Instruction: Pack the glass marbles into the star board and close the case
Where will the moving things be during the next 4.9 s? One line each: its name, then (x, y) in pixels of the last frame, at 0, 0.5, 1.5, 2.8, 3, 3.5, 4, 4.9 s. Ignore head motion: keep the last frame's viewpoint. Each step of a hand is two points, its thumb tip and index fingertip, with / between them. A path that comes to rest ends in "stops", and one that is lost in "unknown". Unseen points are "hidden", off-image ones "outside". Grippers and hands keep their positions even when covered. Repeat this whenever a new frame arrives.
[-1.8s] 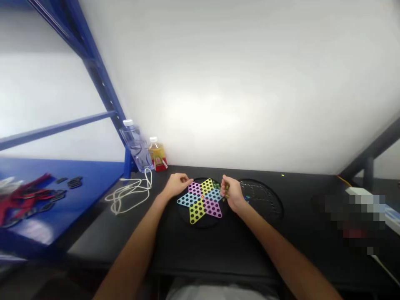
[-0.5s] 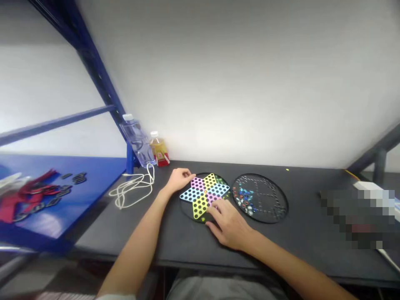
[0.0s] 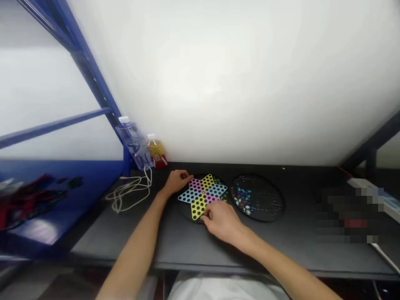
left hand: (193, 177)/(190, 180) (193, 177)/(190, 180) (192, 177)/(192, 179) (193, 176)/(192, 179) (193, 176)/(193, 179) (193, 176)/(192, 179) (193, 176)/(192, 179) (190, 176)/(191, 171)
right hand: (205, 214)/(209, 220) (235, 186)/(235, 188) (241, 181)/(241, 183) (246, 172)/(247, 180) (249, 169)/(247, 177) (240, 184)/(244, 187) (247, 175)/(252, 181) (254, 168)/(256, 179)

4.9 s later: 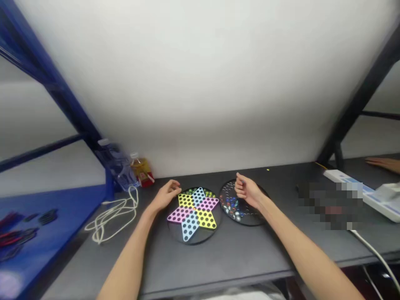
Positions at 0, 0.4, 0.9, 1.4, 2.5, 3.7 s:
bunch of teal marbles: (240, 185) (243, 195) (239, 201) (246, 182) (239, 202) (258, 180)
right hand: (239, 174)/(243, 185) (240, 194)/(242, 200) (237, 201)/(241, 204) (247, 178)/(244, 182) (237, 206)/(239, 208) (255, 171)/(255, 177)

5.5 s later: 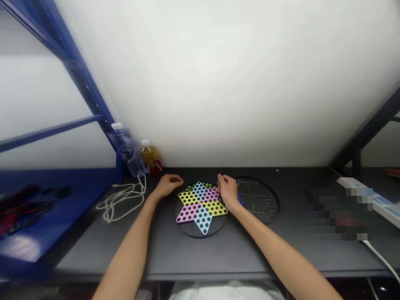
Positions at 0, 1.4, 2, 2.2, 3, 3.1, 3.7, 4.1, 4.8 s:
bunch of teal marbles: (221, 188) (224, 198) stops
bunch of dark blue marbles: hidden hidden (241, 194) (243, 180) (239, 186) (242, 180) (244, 189) (248, 182) (242, 191)
right hand: (220, 175)/(219, 185) (232, 185)/(232, 186) (244, 195)/(240, 192) (243, 182)/(240, 182) (234, 182)/(239, 190) (240, 174)/(243, 184) (242, 192)/(241, 192) (246, 176)/(245, 186) (238, 192)/(241, 195)

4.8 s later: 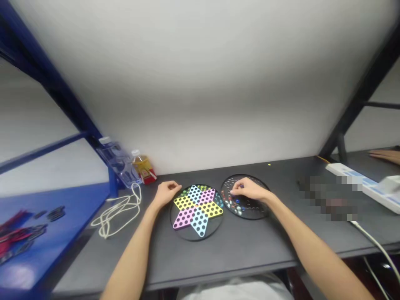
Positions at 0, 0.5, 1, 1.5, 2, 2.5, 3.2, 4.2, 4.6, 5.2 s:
bunch of green marbles: (186, 193) (186, 193) (186, 193) (176, 212) stops
bunch of teal marbles: (219, 200) (219, 200) (219, 200) (207, 189) stops
bunch of dark blue marbles: (236, 190) (236, 181) (237, 189) (249, 179) (247, 203) (259, 184) (219, 192) (219, 201) stops
left hand: (181, 186)/(180, 190) (183, 186)/(181, 190) (183, 190)/(182, 180) (179, 195)/(182, 184) (181, 187)/(180, 188) stops
right hand: (232, 191)/(236, 194) (233, 182)/(243, 188) (233, 193)/(235, 194) (243, 169)/(247, 179) (247, 208)/(245, 206) (253, 180)/(250, 183) (216, 177)/(223, 189) (222, 174)/(223, 185) (228, 186)/(226, 186) (227, 178)/(226, 181)

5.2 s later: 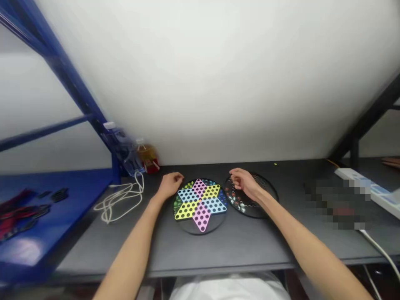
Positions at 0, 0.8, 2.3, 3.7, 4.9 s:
bunch of reddish-brown marbles: (234, 177) (230, 188) (239, 178) (240, 186) (245, 180)
right hand: (232, 174)/(231, 176) (228, 189)/(229, 190) (236, 173)/(241, 182) (237, 189)/(242, 192) (242, 170)/(247, 181)

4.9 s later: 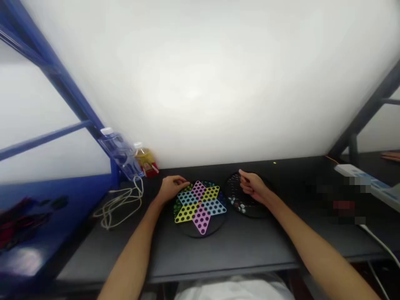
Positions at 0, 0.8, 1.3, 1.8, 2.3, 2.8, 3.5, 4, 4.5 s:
bunch of green marbles: (177, 208) (179, 218) (178, 217) (184, 223) stops
bunch of teal marbles: (208, 184) (193, 181) (192, 181) (185, 184) stops
bunch of dark blue marbles: (221, 197) (212, 182) (212, 183) (205, 181) stops
bunch of reddish-brown marbles: (244, 181) (239, 195) (240, 192) (253, 176) (235, 180) (216, 182) (215, 186) (217, 190) (218, 193)
left hand: (189, 183)/(187, 182) (179, 180)/(178, 182) (185, 181)/(185, 181) (177, 186)/(181, 183) (182, 181)/(182, 183) stops
right hand: (241, 171)/(246, 182) (235, 203)/(238, 203) (238, 201)/(238, 201) (250, 167)/(247, 170) (231, 167)/(237, 177) (210, 169)/(216, 179) (209, 171)/(212, 181) stops

